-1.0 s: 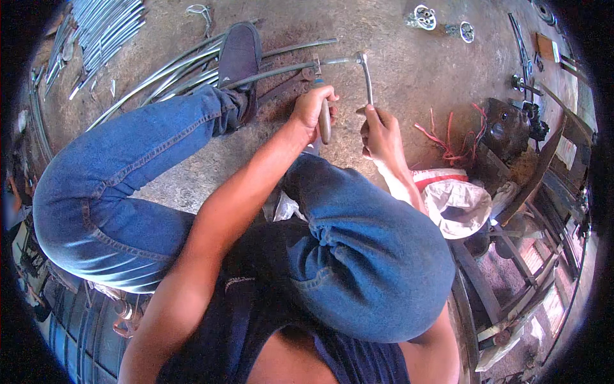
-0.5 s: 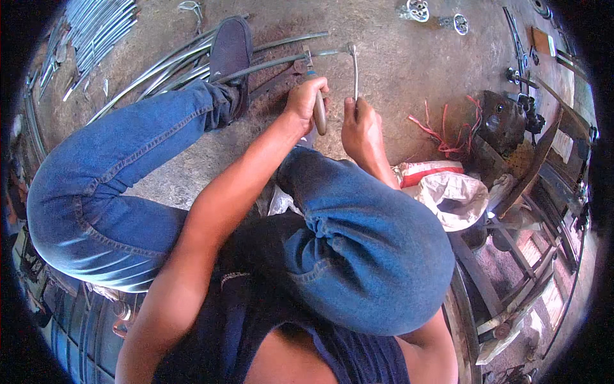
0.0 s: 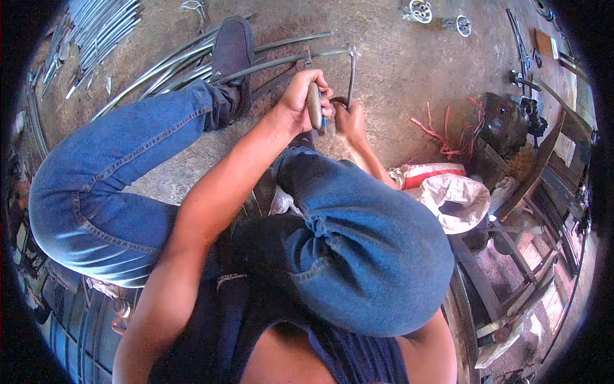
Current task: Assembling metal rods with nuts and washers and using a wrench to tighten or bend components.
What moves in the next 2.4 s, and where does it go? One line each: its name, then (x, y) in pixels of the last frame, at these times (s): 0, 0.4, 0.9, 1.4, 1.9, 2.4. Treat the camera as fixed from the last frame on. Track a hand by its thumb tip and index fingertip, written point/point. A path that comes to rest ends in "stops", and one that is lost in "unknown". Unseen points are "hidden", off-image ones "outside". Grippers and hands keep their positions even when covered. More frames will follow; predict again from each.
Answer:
silver combination wrench: (351, 79) (342, 68) (342, 45) (388, 19) (355, 110) (347, 118)
locking pliers with grey and blue handles: (314, 93) (295, 95) (298, 98) (288, 101) (298, 96) (299, 99)
long metal rod with nut: (280, 60) (274, 62) (273, 62) (265, 66) (271, 67) (272, 65)
left hand: (324, 82)/(322, 87) (308, 83)/(309, 88) (309, 90)/(310, 93) (304, 89)/(307, 95) (306, 85)/(310, 91) (309, 90)/(311, 94)
right hand: (337, 103)/(335, 102) (320, 77)/(330, 89) (330, 31)/(319, 34) outside (350, 142)/(344, 123) (344, 140)/(344, 130)

